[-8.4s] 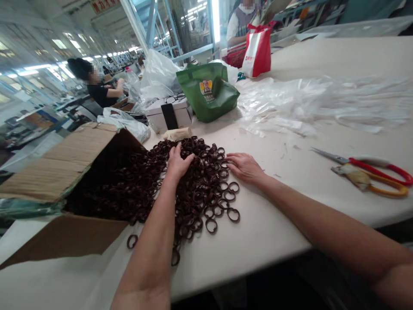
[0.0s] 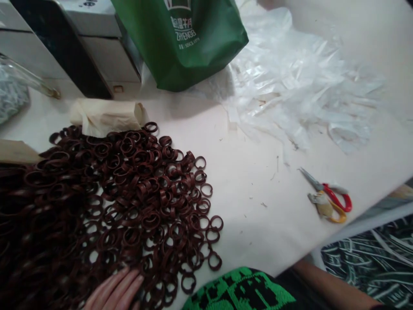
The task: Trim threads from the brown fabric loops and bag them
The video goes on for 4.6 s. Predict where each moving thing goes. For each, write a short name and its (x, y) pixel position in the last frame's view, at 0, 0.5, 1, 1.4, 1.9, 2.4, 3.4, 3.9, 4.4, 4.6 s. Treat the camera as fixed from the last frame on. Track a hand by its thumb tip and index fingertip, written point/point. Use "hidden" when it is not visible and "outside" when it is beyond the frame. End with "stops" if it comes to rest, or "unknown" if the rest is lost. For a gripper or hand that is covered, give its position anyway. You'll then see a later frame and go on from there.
pile of brown fabric loops: (139, 211) (146, 211) (162, 212) (174, 190) (179, 177) (194, 186) (199, 187) (199, 195) (206, 194) (209, 201)

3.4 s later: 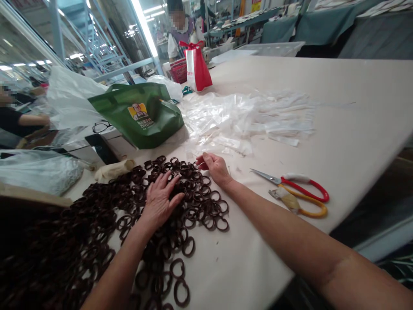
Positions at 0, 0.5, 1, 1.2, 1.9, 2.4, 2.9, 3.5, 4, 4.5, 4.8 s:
pile of brown fabric loops: (171, 208) (171, 217) (180, 215) (177, 218) (175, 214) (168, 216) (171, 217) (169, 226) (147, 245) stops
left hand: (180, 192)/(178, 177) (129, 200)/(125, 187) (154, 215)/(150, 197) (151, 223)/(148, 201) (123, 191)/(116, 182) (115, 178)/(125, 172) (151, 179)/(149, 167) (131, 249)/(131, 224) (77, 296)/(68, 270) outside outside
right hand: (203, 152)/(198, 161) (198, 155)/(196, 163) (196, 158)/(197, 164) (196, 159)/(197, 164) (195, 160)/(196, 164) (194, 161)/(196, 164) (193, 161)/(195, 165) (192, 163)/(194, 165) (175, 190)/(170, 181) (174, 202)/(169, 190) (178, 193)/(174, 184)

